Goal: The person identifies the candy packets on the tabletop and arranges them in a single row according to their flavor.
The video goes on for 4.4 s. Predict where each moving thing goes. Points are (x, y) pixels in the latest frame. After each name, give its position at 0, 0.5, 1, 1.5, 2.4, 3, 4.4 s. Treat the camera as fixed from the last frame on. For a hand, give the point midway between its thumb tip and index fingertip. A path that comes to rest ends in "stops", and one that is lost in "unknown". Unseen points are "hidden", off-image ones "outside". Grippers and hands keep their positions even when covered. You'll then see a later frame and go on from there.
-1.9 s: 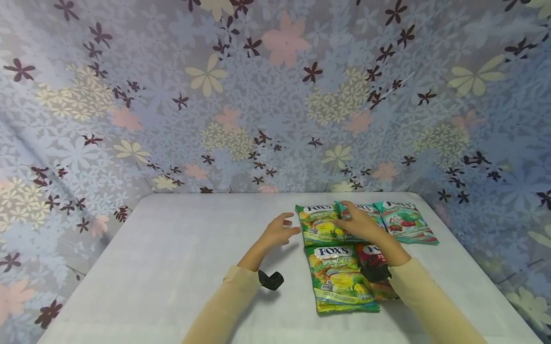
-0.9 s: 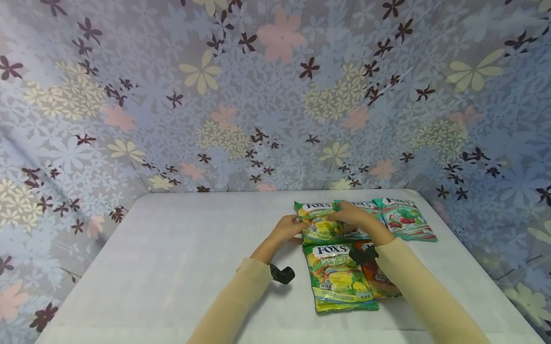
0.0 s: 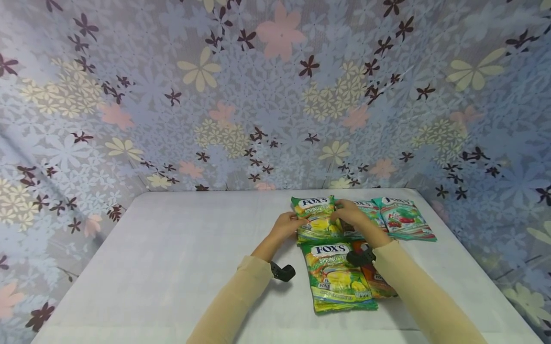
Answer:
green Fox's Spring Tea candy packets: (316, 219) (310, 212) (301, 208) (296, 213) (268, 222) (231, 224) (217, 222)
left hand: (309, 216) (300, 210) (291, 206) (285, 210) (257, 219) (221, 223) (210, 222)
right hand: (339, 209) (331, 202) (326, 200) (324, 208) (295, 217) (253, 218) (240, 216)

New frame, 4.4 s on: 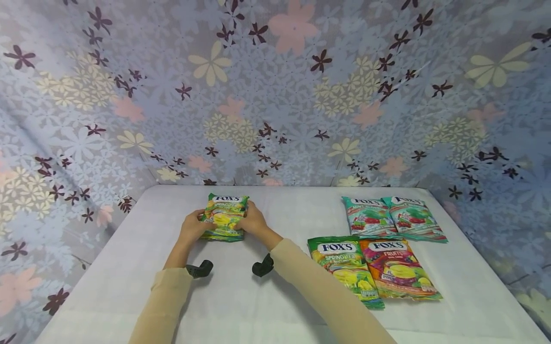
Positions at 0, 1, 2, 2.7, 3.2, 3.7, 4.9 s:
green Fox's Spring Tea candy packets: (345, 269) (345, 269) (345, 269) (345, 272) (343, 275) (340, 273) (315, 248)
left hand: (218, 217) (240, 212) (302, 249) (320, 256) (333, 264) (323, 260) (299, 235)
right hand: (248, 212) (261, 214) (344, 242) (366, 247) (361, 254) (360, 257) (344, 239)

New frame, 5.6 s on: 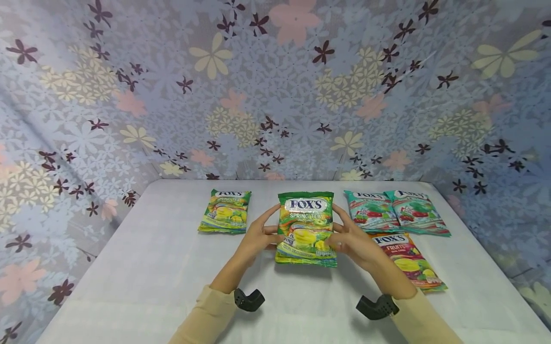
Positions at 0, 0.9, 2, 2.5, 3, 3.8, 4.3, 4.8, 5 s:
green Fox's Spring Tea candy packets: (306, 228) (293, 223) (267, 211) stops
left hand: (289, 219) (279, 217) (259, 210) (257, 209) (258, 209) (258, 209) (271, 210) (321, 236) (337, 243)
right hand: (335, 219) (319, 215) (287, 206) (284, 205) (281, 208) (288, 207) (305, 214) (341, 225) (358, 227)

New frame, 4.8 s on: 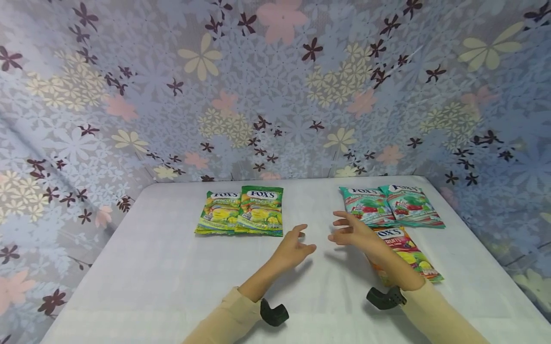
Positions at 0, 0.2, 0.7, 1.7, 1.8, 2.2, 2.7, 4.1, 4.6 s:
orange Fox's Fruits candy packets: (403, 252) (403, 252) (403, 252) (395, 257) (392, 257) (391, 257) (387, 256) (381, 255) (352, 241)
left hand: (317, 234) (333, 240) (363, 256) (372, 253) (373, 253) (377, 255) (372, 253) (364, 250) (337, 234)
right hand: (337, 221) (354, 223) (391, 219) (414, 241) (413, 242) (410, 242) (405, 239) (399, 238) (374, 225)

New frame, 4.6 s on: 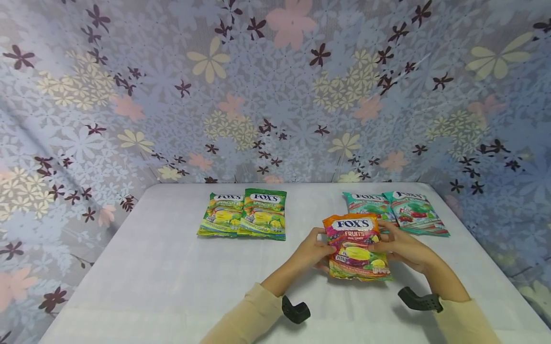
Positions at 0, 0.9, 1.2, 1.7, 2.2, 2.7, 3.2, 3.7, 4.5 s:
orange Fox's Fruits candy packets: (356, 247) (324, 218) (317, 215) (312, 215) (308, 215) (305, 212) (304, 215) stops
left hand: (340, 239) (309, 209) (304, 208) (300, 208) (298, 212) (294, 214) stops
right hand: (378, 231) (349, 204) (340, 201) (338, 201) (332, 207) (330, 210) (326, 212) (327, 213) (325, 218)

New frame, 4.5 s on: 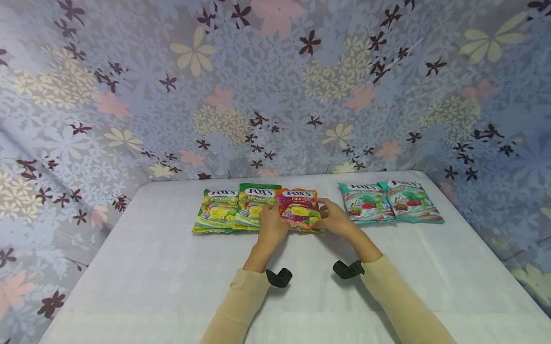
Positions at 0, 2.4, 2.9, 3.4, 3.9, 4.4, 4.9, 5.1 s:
orange Fox's Fruits candy packets: (300, 210) (288, 206) stops
teal Fox's Mint Blossom candy packets: (366, 204) (363, 212) (362, 213) (355, 212) (338, 216) (329, 218) stops
left hand: (290, 211) (352, 210) (352, 211) (343, 209) (328, 212) (318, 214) (316, 213) (315, 210)

